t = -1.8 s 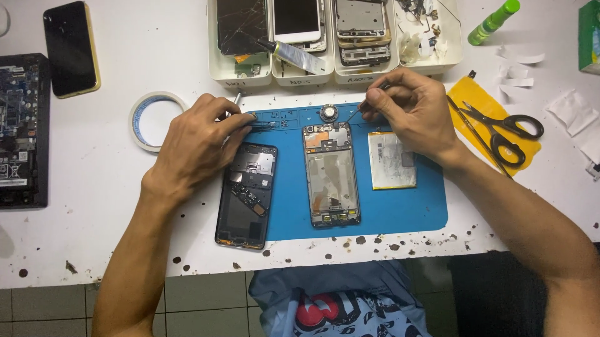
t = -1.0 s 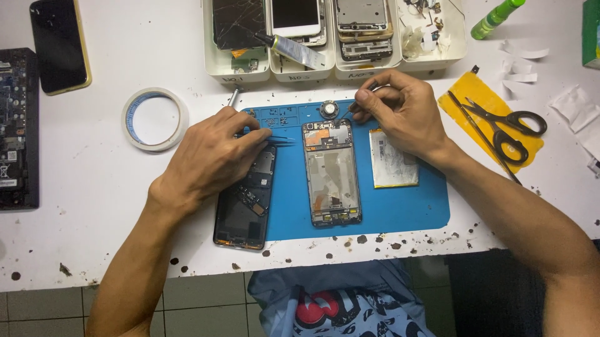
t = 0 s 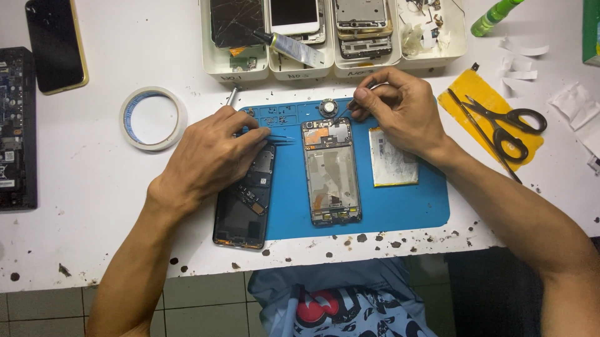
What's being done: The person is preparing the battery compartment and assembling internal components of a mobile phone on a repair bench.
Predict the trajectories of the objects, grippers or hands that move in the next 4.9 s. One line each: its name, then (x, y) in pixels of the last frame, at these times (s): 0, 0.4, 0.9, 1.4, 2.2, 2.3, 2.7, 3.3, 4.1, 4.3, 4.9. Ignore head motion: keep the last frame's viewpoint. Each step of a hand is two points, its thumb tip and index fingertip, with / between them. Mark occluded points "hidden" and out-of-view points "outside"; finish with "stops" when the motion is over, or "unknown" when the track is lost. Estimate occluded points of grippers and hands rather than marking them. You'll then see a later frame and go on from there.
small dark precision screwdriver: (360, 102) (361, 101) (360, 101) (353, 105) (348, 108) (347, 108) (338, 112) stops
right hand: (355, 90)/(355, 88) (356, 90)/(355, 89) (355, 96)/(354, 92) (355, 99)/(354, 93) (354, 105)/(352, 95) (353, 106)/(351, 98) (343, 112)/(334, 100) (338, 110)/(329, 98) (341, 113)/(328, 93) stops

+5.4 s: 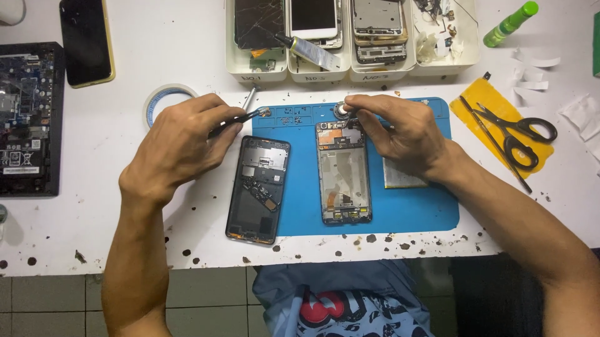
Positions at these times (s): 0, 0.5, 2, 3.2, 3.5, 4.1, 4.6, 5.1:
black tweezers: (234, 121) (209, 132) (212, 135) (209, 141) stops
left hand: (240, 123)/(243, 114) (212, 124)/(210, 113) (209, 132)/(206, 118) (308, 144)/(332, 144) (314, 147)/(341, 142) (318, 154)/(341, 136) stops

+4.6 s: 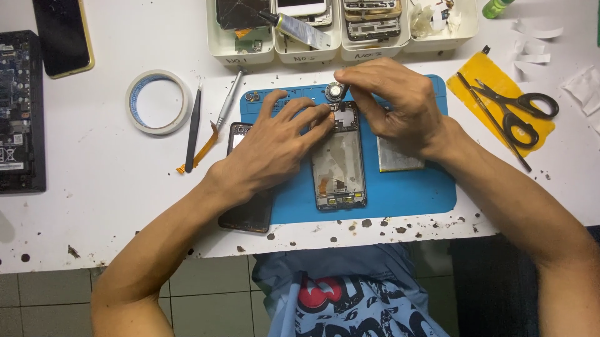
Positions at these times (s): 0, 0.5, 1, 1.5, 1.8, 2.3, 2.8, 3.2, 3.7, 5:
right hand: (349, 86)/(339, 77) (344, 92)/(340, 81) (339, 95)/(336, 83) (341, 90)/(337, 81) (342, 91)/(340, 81) (339, 96)/(339, 80) (344, 92)/(342, 80) stops

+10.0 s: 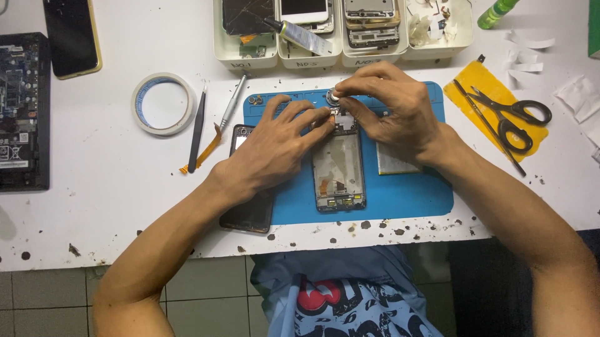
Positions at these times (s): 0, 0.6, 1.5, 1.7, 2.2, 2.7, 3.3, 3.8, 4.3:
small dark precision screwdriver: (339, 99) (338, 99) (404, 70) (394, 67) (356, 132) (351, 142) (352, 134) (356, 134) (363, 109)
left hand: (304, 139)/(333, 121) (301, 141)/(332, 120) (262, 110)/(292, 100) (284, 278)/(308, 278) unknown
right hand: (339, 100)/(338, 89) (337, 99)/(340, 89) (404, 66)/(410, 61) (393, 87)/(394, 76) (364, 134)/(357, 130) (358, 143)/(357, 138) (358, 135)/(357, 131) (358, 134)/(358, 131) (368, 110)/(363, 105)

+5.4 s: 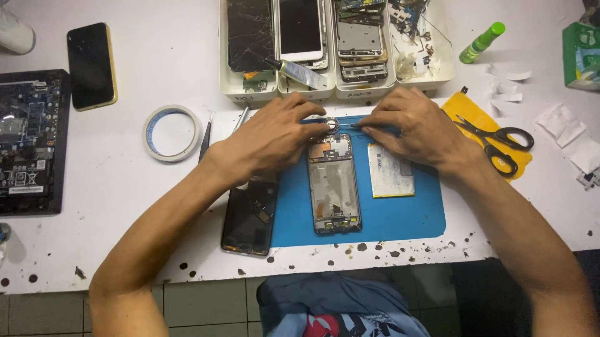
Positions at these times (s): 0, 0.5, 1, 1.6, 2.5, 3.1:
right hand: (366, 127)/(364, 123) (354, 126)/(351, 123) (371, 128)/(369, 123) (359, 124)/(358, 123) (371, 122)/(371, 123) (361, 125)/(362, 123)

